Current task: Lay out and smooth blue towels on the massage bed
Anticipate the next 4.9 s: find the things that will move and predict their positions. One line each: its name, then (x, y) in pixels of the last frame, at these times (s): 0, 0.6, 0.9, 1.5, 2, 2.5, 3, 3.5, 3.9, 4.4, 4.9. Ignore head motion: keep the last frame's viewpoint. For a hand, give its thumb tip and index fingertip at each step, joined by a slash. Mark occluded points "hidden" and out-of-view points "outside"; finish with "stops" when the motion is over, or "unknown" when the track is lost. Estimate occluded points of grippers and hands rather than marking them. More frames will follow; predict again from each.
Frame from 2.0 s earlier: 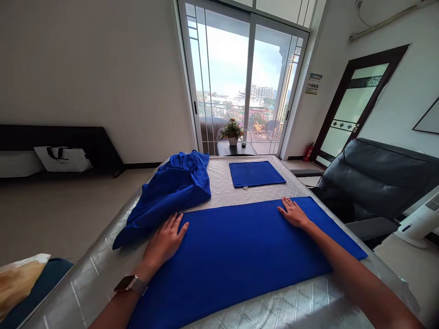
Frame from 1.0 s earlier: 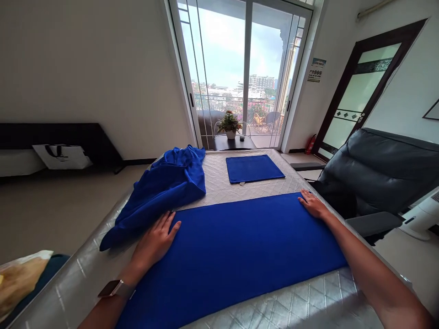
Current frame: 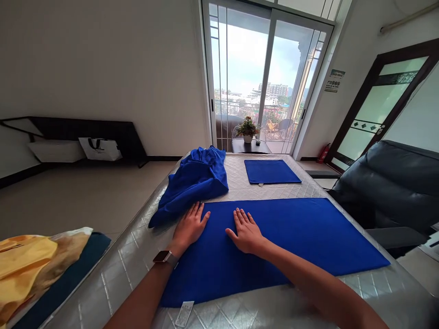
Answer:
left hand: (208, 214)/(203, 204) (207, 214)/(202, 203) (206, 213)/(201, 203) (208, 214)/(202, 204) (209, 214)/(202, 204) (208, 213)/(202, 203) (207, 212)/(202, 203) (210, 216)/(207, 208) (209, 260)/(208, 235) (209, 262)/(208, 238) (207, 265)/(207, 240)
right hand: (227, 227)/(233, 210) (290, 206)/(293, 198) (312, 203)/(315, 196) (312, 202)/(316, 195) (219, 232)/(229, 214) (267, 226)/(272, 212) (322, 217)/(327, 208) (323, 217)/(328, 209) (324, 218)/(330, 209) (243, 248)/(249, 226) (250, 258)/(255, 234)

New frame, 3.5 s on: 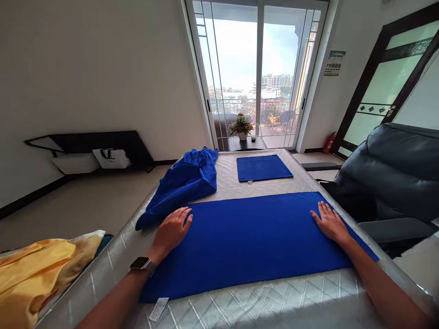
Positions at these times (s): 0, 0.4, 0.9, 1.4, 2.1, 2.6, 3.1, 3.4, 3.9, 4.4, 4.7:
left hand: (192, 217)/(191, 209) (190, 260)/(190, 236) (190, 261)/(191, 239) (188, 264)/(190, 240) unknown
right hand: (312, 213)/(320, 203) (314, 214)/(322, 203) (217, 249)/(229, 225) (225, 258)/(235, 233) (329, 234)/(337, 222) (331, 240)/(337, 225) (335, 249)/(331, 232) (338, 253)/(333, 235) (235, 222)/(240, 208) (179, 225)/(188, 210) (201, 219)/(210, 206)

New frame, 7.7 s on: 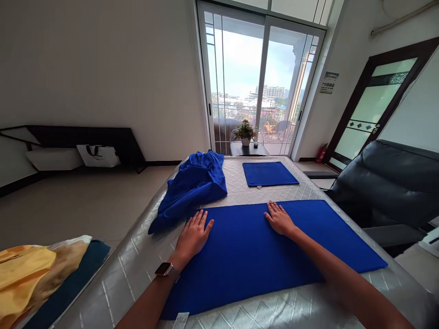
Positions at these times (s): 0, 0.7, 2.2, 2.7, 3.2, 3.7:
left hand: (212, 223)/(209, 212) (212, 223)/(206, 212) (218, 229)/(217, 215) (211, 241)/(210, 224) (204, 249)/(201, 229) (202, 250)/(198, 231)
right hand: (265, 213)/(268, 203) (313, 205)/(317, 199) (292, 224)/(294, 213) (318, 218)/(321, 209) (277, 218)/(276, 207) (313, 207)/(314, 200)

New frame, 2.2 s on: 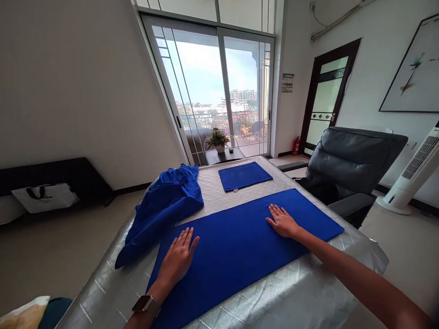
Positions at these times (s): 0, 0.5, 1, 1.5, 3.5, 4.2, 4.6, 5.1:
left hand: (195, 242)/(194, 229) (188, 257)/(187, 239) (182, 267)/(177, 248) (180, 268)/(175, 250) (185, 277)/(182, 253) (172, 308)/(170, 278) (179, 308)/(173, 280) (177, 307)/(172, 279)
right hand: (267, 218)/(269, 206) (290, 206)/(293, 198) (251, 216)/(251, 206) (285, 197)/(287, 190) (299, 215)/(302, 203) (256, 242)/(256, 223) (195, 297)/(201, 261) (248, 257)/(249, 234)

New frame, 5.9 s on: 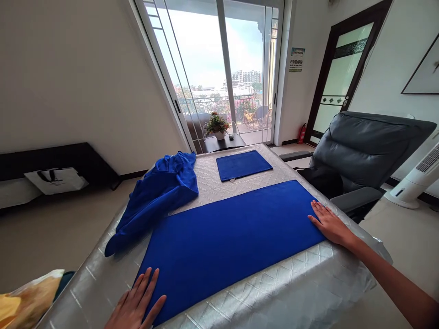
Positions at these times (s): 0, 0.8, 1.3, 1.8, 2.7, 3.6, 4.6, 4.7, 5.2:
left hand: (159, 299)/(158, 272) (165, 227)/(166, 221) (163, 228)/(164, 220) (162, 230)/(163, 222) (164, 229)/(163, 221) (164, 226)/(162, 220) (186, 214)/(181, 213) (207, 207)/(203, 206) (336, 232)/(327, 226)
right hand: (309, 217)/(309, 204) (313, 223)/(312, 206) (292, 214)/(291, 199) (174, 239)/(180, 222) (237, 208)/(240, 196) (287, 188)/(287, 182) (294, 179)/(290, 179) stops

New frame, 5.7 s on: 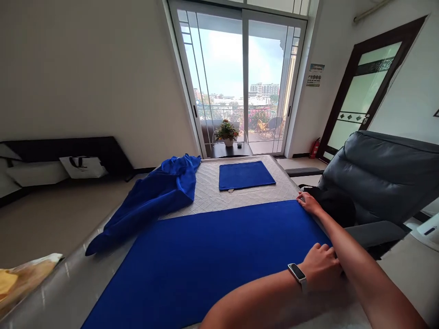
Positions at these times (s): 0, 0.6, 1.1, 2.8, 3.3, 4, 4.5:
long blue towel with white tag: (230, 253) (235, 262) (202, 267) (170, 239) (187, 235) (228, 225) (265, 218)
left hand: (348, 275)/(337, 268) (258, 275)/(255, 268) outside outside unknown
right hand: (298, 199)/(296, 199) (259, 190)/(259, 190) (156, 214)/(154, 214) (227, 174)/(233, 171) (259, 165)/(261, 166) (290, 155)/(290, 146) (301, 139)/(303, 136)

